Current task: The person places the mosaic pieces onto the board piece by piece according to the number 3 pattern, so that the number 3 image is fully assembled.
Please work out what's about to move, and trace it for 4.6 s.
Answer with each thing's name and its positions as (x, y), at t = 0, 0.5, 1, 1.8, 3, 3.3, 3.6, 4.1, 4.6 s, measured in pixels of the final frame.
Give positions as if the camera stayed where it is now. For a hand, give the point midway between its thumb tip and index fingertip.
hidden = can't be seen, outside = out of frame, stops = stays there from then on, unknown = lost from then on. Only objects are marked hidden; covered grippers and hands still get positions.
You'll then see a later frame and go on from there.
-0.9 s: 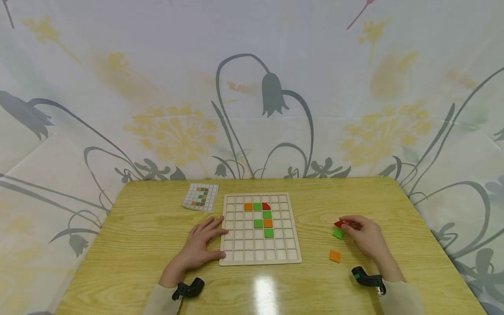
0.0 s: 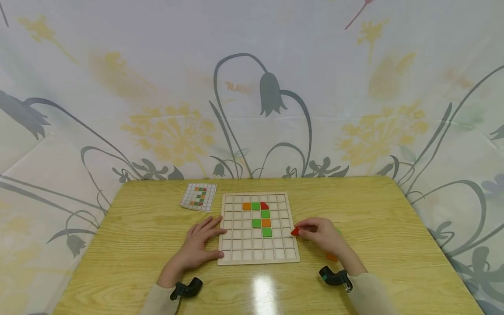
red quarter-circle mosaic tile: (295, 232) (274, 238) (269, 242) stops
right hand: (298, 229) (278, 235) (271, 238) (269, 241) (270, 239) (268, 242) (273, 237) (300, 228) (331, 230)

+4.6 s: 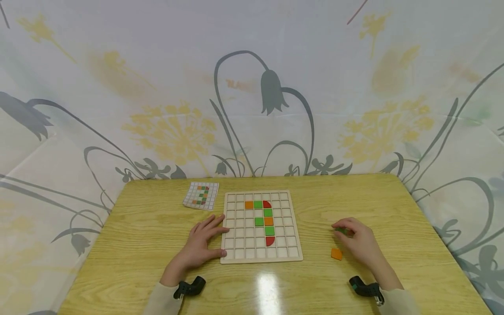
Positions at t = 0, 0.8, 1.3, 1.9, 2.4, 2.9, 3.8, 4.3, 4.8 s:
green square mosaic tile: (340, 230) (339, 231) (339, 230) (341, 230) (326, 230) (302, 230) (264, 240) stops
right hand: (334, 229) (342, 230) (339, 230) (339, 230) (324, 230) (301, 230) (264, 241) stops

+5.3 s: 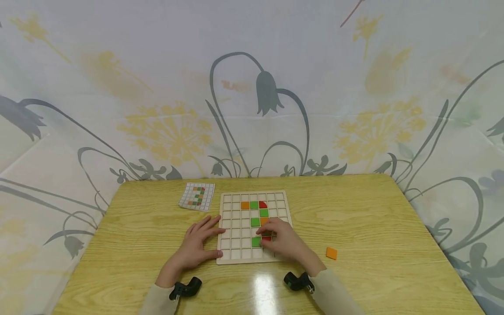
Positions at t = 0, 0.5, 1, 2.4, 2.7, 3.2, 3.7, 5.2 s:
orange square mosaic tile: (332, 254) (332, 254) (332, 254) (329, 251) (328, 251) (329, 252) (332, 251) (282, 236)
right hand: (261, 238) (280, 231) (308, 230) (331, 248) (329, 248) (326, 250) (328, 252) (283, 238)

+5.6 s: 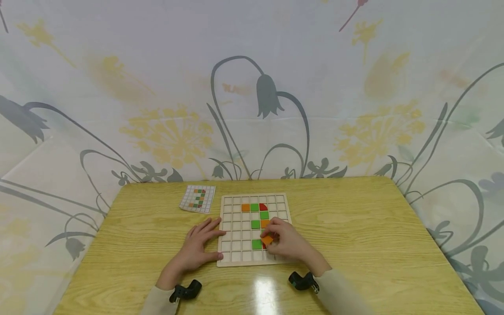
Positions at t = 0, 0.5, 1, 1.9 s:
orange square mosaic tile: (267, 240) (251, 244) (248, 244) (246, 245)
right hand: (267, 242) (250, 245) stops

